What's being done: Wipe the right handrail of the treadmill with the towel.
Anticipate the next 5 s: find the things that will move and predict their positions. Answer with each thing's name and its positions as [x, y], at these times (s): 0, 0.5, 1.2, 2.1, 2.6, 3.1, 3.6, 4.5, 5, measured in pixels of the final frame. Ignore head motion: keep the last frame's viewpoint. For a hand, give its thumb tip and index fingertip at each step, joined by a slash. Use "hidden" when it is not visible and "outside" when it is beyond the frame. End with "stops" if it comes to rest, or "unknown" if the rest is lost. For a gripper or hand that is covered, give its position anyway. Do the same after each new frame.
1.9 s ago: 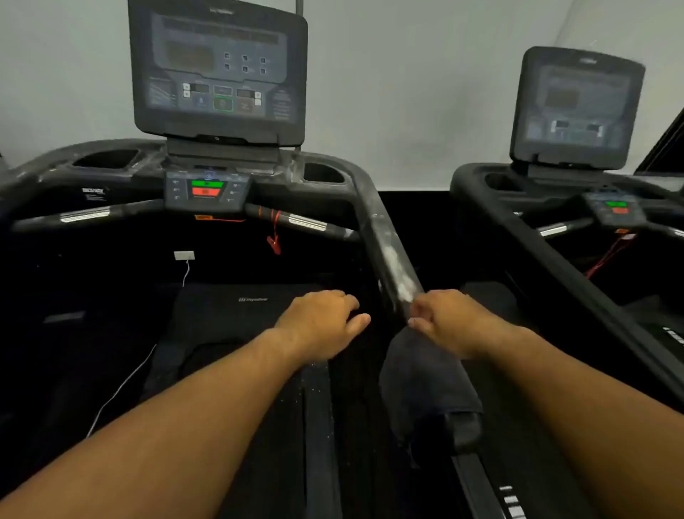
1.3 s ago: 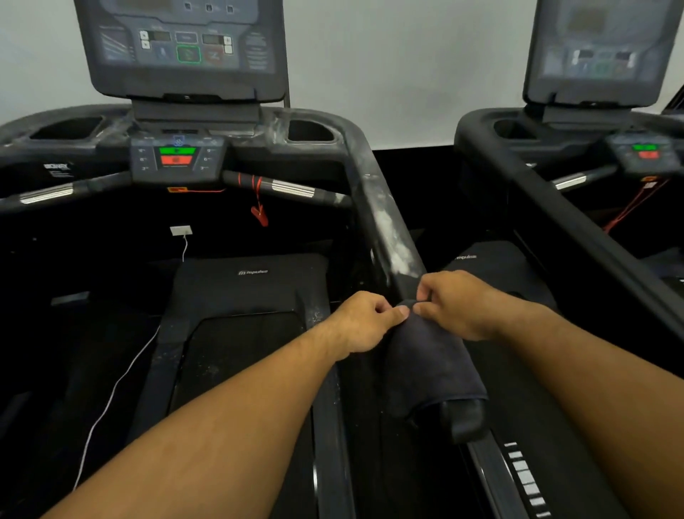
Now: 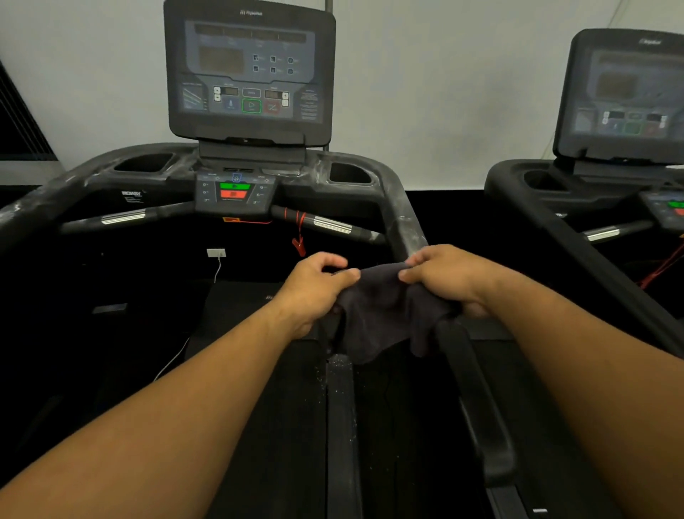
dark gray towel: [383, 310] [368, 284] [316, 334] [380, 321] [456, 367] [445, 356] [452, 346] [447, 345] [432, 292]
left hand: [359, 272]/[352, 267] [389, 326]/[366, 281] [309, 285]/[320, 292] [332, 289]/[336, 289] [419, 411]/[427, 417] [384, 329]/[394, 323] [375, 312]/[379, 307] [380, 303]/[382, 325] [370, 290]/[370, 315]
right hand: [399, 276]/[400, 277] [377, 248]/[361, 269] [350, 361]/[351, 364] [412, 295]/[411, 294] [514, 401]/[507, 396] [409, 368]/[461, 323] [437, 355]/[459, 323] [430, 366]/[446, 325] [434, 286]/[458, 295]

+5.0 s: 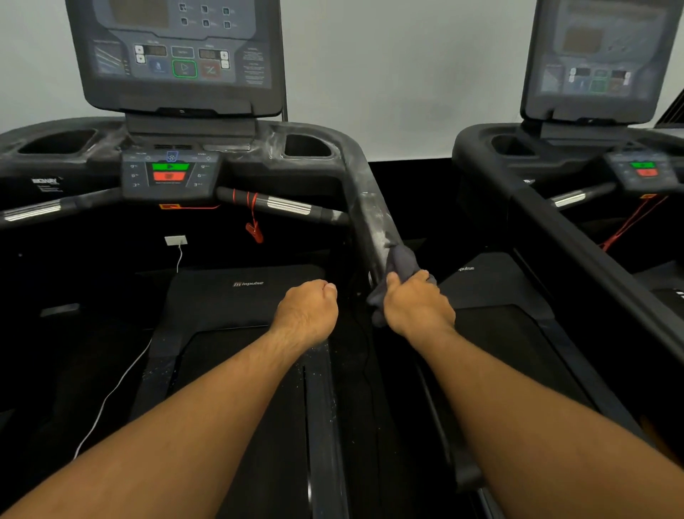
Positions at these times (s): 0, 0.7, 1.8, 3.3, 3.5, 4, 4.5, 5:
dark gray towel: [398, 276] [390, 275] [382, 239] [372, 192] [370, 212] [367, 194] [365, 200] [379, 185]
left hand: [327, 281]/[328, 309] [327, 250]/[326, 274] [336, 217]/[339, 219] [314, 208]/[314, 197] [315, 215]/[314, 204] stops
right hand: [398, 270]/[425, 277] [364, 299]/[385, 250] [361, 248]/[389, 218] [366, 194]/[383, 196] [353, 225]/[368, 193] [358, 184]/[383, 184] [353, 200]/[375, 182] [377, 184]/[381, 197]

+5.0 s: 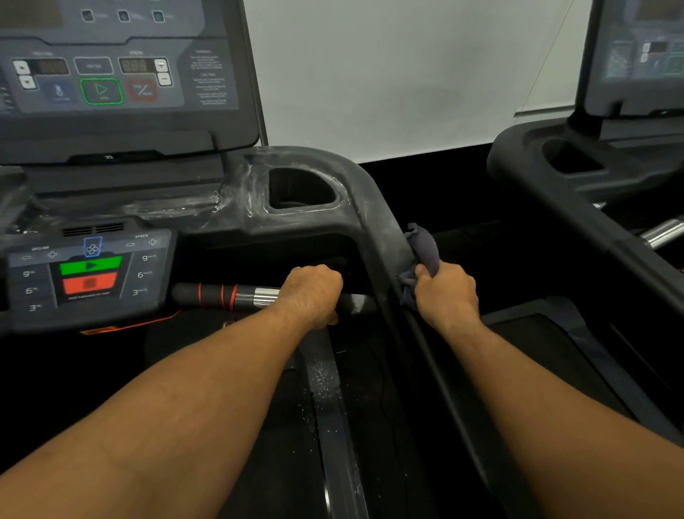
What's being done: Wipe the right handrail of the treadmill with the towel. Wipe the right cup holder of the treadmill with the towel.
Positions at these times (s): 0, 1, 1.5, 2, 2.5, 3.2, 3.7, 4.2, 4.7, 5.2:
dark gray towel: [421, 260] [397, 286] [394, 274] [379, 256] [373, 236] [371, 227] [372, 212] [357, 186] [352, 192] [332, 164]
left hand: [335, 312]/[330, 295] [336, 311]/[327, 293] [336, 308]/[328, 291] [334, 309]/[327, 293] [339, 308]/[332, 290] [315, 238]/[303, 217] [315, 236]/[303, 214] [314, 234]/[303, 213] stops
right hand: [420, 262]/[424, 276] [372, 311]/[369, 269] [381, 285]/[422, 256] [369, 275]/[401, 234] [364, 246]/[397, 216] [356, 240]/[399, 206] [367, 218]/[382, 191] [349, 188]/[379, 176] [351, 198]/[363, 176] [326, 166]/[341, 150]

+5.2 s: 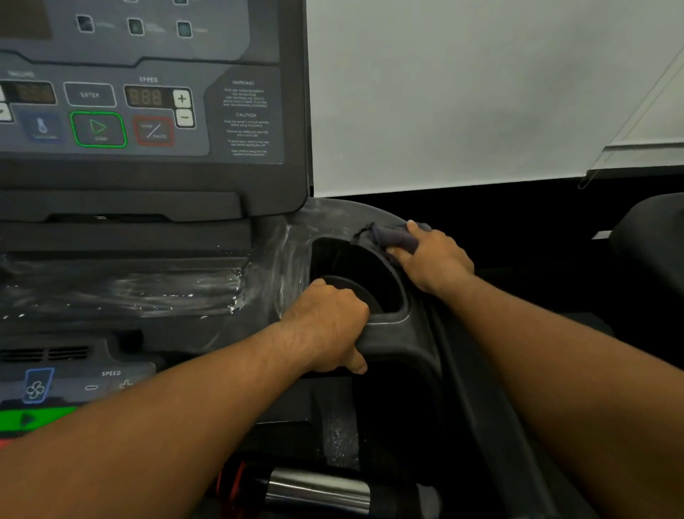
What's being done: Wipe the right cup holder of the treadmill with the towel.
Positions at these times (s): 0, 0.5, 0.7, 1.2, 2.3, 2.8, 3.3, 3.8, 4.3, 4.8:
dark gray towel: [398, 238] [411, 273] [429, 321] [420, 281] [379, 228] [310, 218] [288, 225] [297, 249] [288, 227] [284, 231]
left hand: [374, 360]/[354, 320] [374, 363]/[353, 322] [372, 368]/[351, 327] [374, 363]/[352, 326] [374, 363]/[349, 322] [349, 299]/[326, 281] [273, 267]/[263, 280] [273, 261]/[264, 275] [234, 267]/[228, 282] [233, 264]/[228, 278]
right hand: [391, 244]/[411, 217] [413, 283]/[418, 249] [434, 333]/[444, 292] [417, 286]/[441, 253] [375, 235]/[381, 206] [306, 224]/[294, 197] [276, 234]/[272, 214] [295, 254]/[286, 233] [275, 237]/[269, 217] [275, 235]/[267, 220]

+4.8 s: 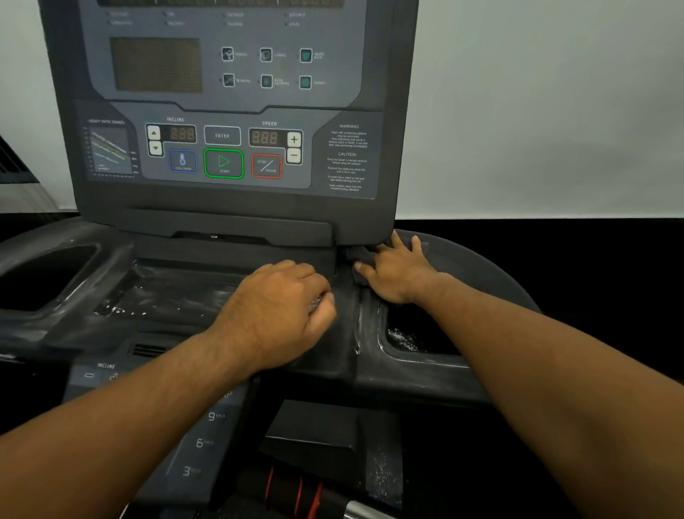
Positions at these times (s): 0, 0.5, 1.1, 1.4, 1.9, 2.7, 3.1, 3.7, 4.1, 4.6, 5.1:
dark gray towel: [364, 260] [363, 337] [353, 277] [364, 362] [468, 386] [480, 374] [484, 328] [426, 267] [443, 273] [492, 343] [406, 304]
left hand: [333, 294]/[321, 304] [333, 289]/[320, 297] [333, 306]/[323, 313] [344, 307]/[337, 307] [369, 318]/[362, 321] [406, 318]/[402, 319] [442, 404]/[425, 345] [435, 395]/[424, 350] [434, 397]/[422, 353] [409, 383]/[402, 336] [393, 383]/[378, 335]
right hand: [357, 263]/[348, 248] [356, 349]/[354, 315] [352, 289]/[362, 269] [358, 377]/[356, 341] [464, 409]/[455, 360] [476, 394]/[468, 354] [478, 341]/[476, 312] [415, 271]/[417, 247] [436, 284]/[435, 256] [497, 355]/[488, 337] [393, 335]/[416, 339]

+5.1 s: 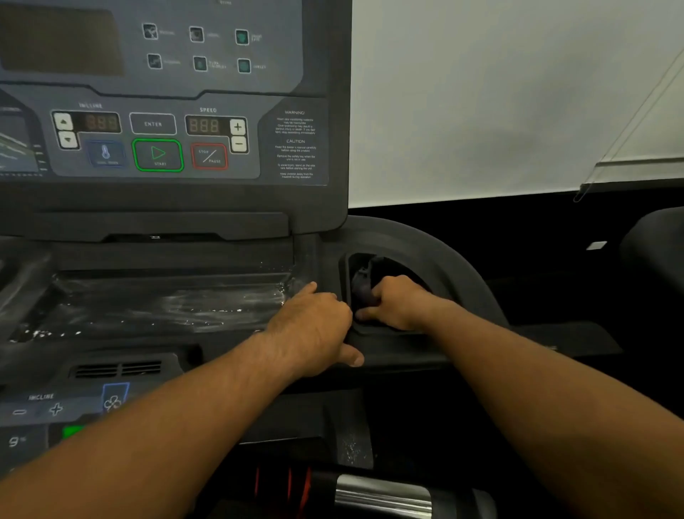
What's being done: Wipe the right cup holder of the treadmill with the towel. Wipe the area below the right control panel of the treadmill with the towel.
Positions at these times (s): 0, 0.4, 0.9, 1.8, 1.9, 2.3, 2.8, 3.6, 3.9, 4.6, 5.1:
dark gray towel: [366, 285] [366, 310] [358, 297] [355, 269] [358, 269] [361, 249] [359, 294] [364, 295] [361, 298] [434, 321] [518, 420]
right hand: [357, 316]/[379, 316] [364, 327]/[369, 338] [371, 302]/[365, 313] [357, 277]/[369, 284] [360, 275]/[368, 282] [361, 256]/[364, 268] [373, 307]/[371, 309] [377, 303]/[377, 299] [377, 318]/[371, 324] [456, 327]/[449, 329] [557, 455]/[500, 403]

